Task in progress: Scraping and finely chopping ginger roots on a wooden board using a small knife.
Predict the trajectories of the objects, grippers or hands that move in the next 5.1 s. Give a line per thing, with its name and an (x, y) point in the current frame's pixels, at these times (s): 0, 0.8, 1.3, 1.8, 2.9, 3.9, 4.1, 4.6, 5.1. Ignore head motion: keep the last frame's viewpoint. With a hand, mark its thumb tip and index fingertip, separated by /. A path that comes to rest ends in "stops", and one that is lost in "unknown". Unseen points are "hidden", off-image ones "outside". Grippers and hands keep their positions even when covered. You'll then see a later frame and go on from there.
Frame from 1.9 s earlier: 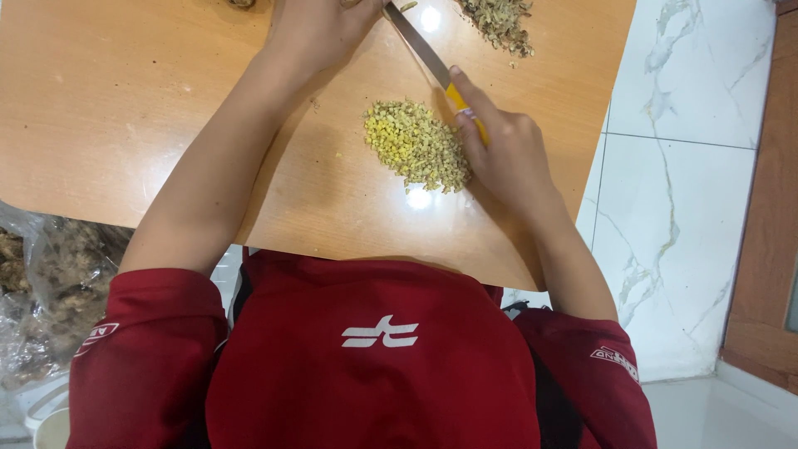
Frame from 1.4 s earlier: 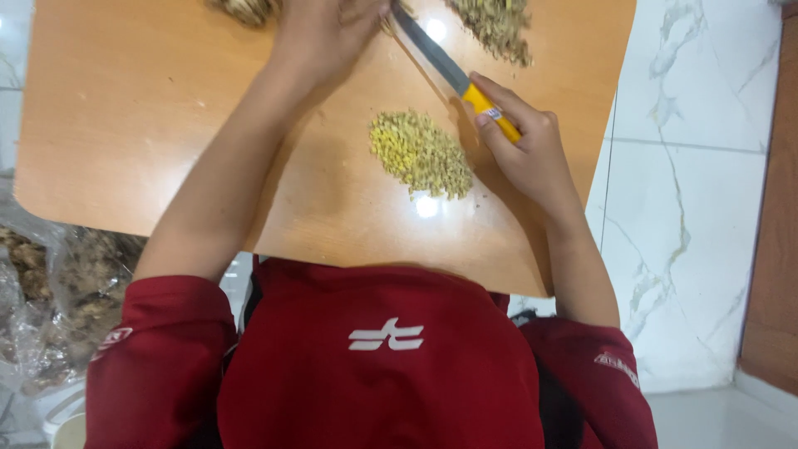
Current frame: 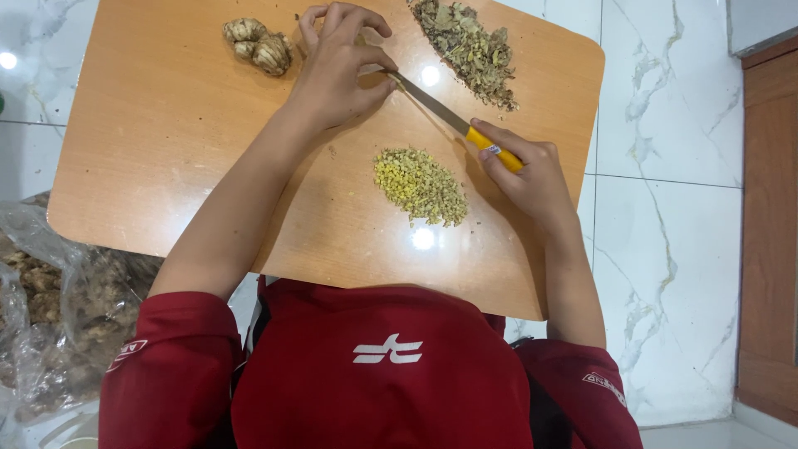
left hand: (397, 80)/(395, 75) (399, 85)/(402, 79) (385, 78)/(386, 76) (396, 84)/(392, 78) (391, 90)/(400, 80) (384, 83)/(391, 86) (386, 82)/(393, 88) (389, 82)/(399, 77) (404, 97)/(408, 77)
right hand: (483, 153)/(474, 128) (491, 144)/(487, 117) (490, 144)/(487, 116) (486, 146)/(483, 118) stops

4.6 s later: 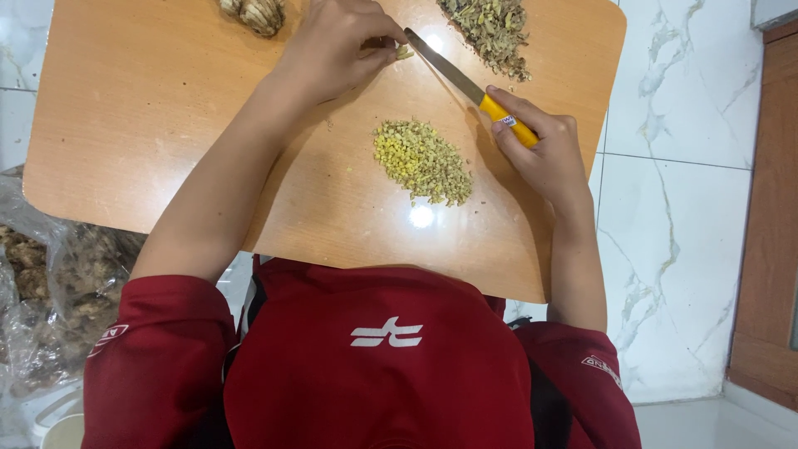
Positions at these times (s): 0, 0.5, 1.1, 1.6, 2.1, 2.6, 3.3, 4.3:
left hand: (391, 48)/(402, 42) (406, 66)/(411, 42) (397, 52)/(390, 56) (398, 55)/(413, 38) (394, 53)/(400, 47) (395, 44)/(403, 44) (406, 55)/(400, 56) (403, 47)/(408, 54)

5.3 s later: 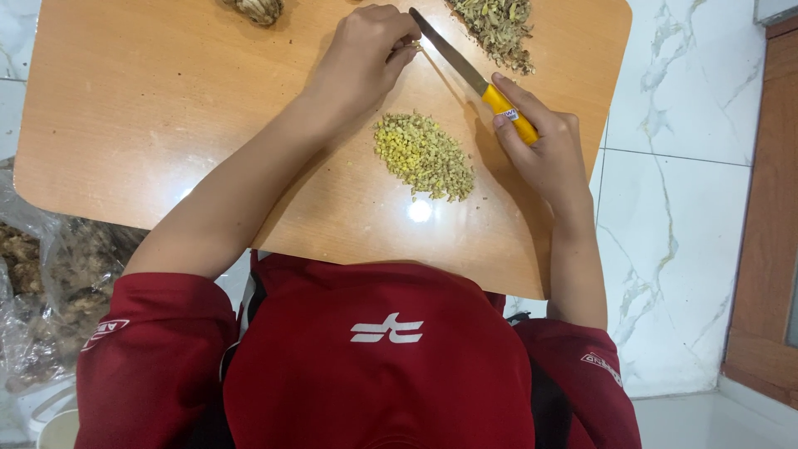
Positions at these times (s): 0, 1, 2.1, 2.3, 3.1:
small knife with yellow handle: (478, 82) (462, 91) (464, 88) (461, 89) (458, 91)
left hand: (411, 48)/(410, 48) (409, 39)/(401, 49) (401, 42)/(393, 55) (407, 42)/(397, 51) (403, 41)/(402, 56)
right hand: (498, 116)/(496, 80) (485, 128)/(476, 95) (483, 125)/(478, 89) (480, 126)/(475, 93) (479, 126)/(470, 95)

